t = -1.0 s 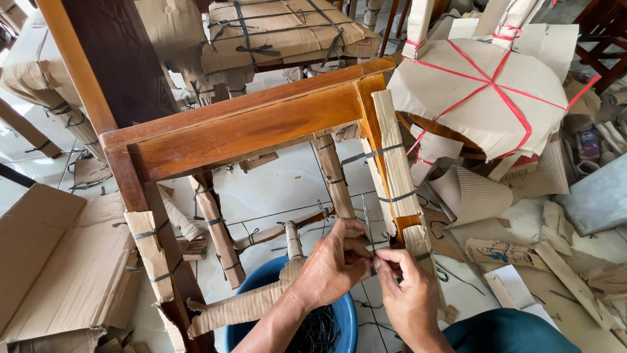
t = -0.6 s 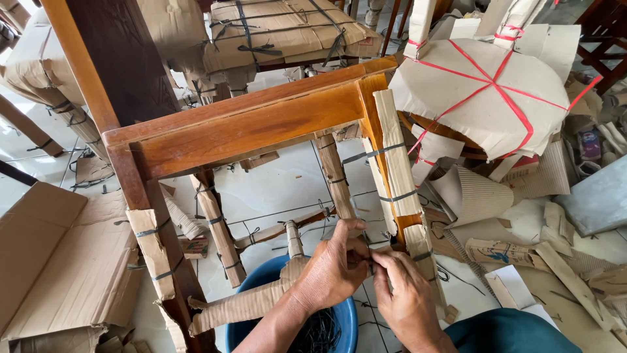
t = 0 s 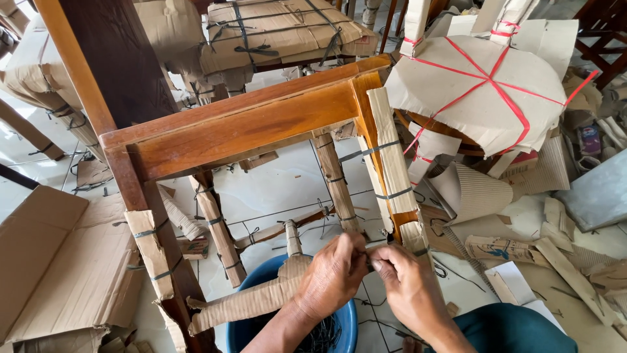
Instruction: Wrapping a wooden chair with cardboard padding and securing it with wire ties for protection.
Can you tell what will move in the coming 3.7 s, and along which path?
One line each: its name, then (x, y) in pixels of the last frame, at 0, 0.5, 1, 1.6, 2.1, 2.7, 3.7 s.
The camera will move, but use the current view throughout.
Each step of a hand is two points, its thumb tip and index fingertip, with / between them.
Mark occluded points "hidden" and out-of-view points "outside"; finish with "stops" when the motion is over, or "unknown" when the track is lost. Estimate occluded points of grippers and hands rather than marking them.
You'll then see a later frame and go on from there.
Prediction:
brown corrugated cardboard strip: (279, 289) (279, 289) (279, 289) (279, 289) (299, 281) (275, 292) (269, 295)
left hand: (360, 261)/(360, 241) (366, 271)/(368, 256) (364, 265)/(362, 261) (347, 258)/(344, 255) (240, 317)/(239, 287) (242, 308)/(241, 297) (259, 309)/(252, 295)
right hand: (379, 268)/(372, 263) (378, 264)/(374, 258) (376, 266)/(376, 262) (381, 286)/(380, 283) (350, 302)/(344, 292) (297, 300)/(276, 265) (271, 306)/(277, 280)

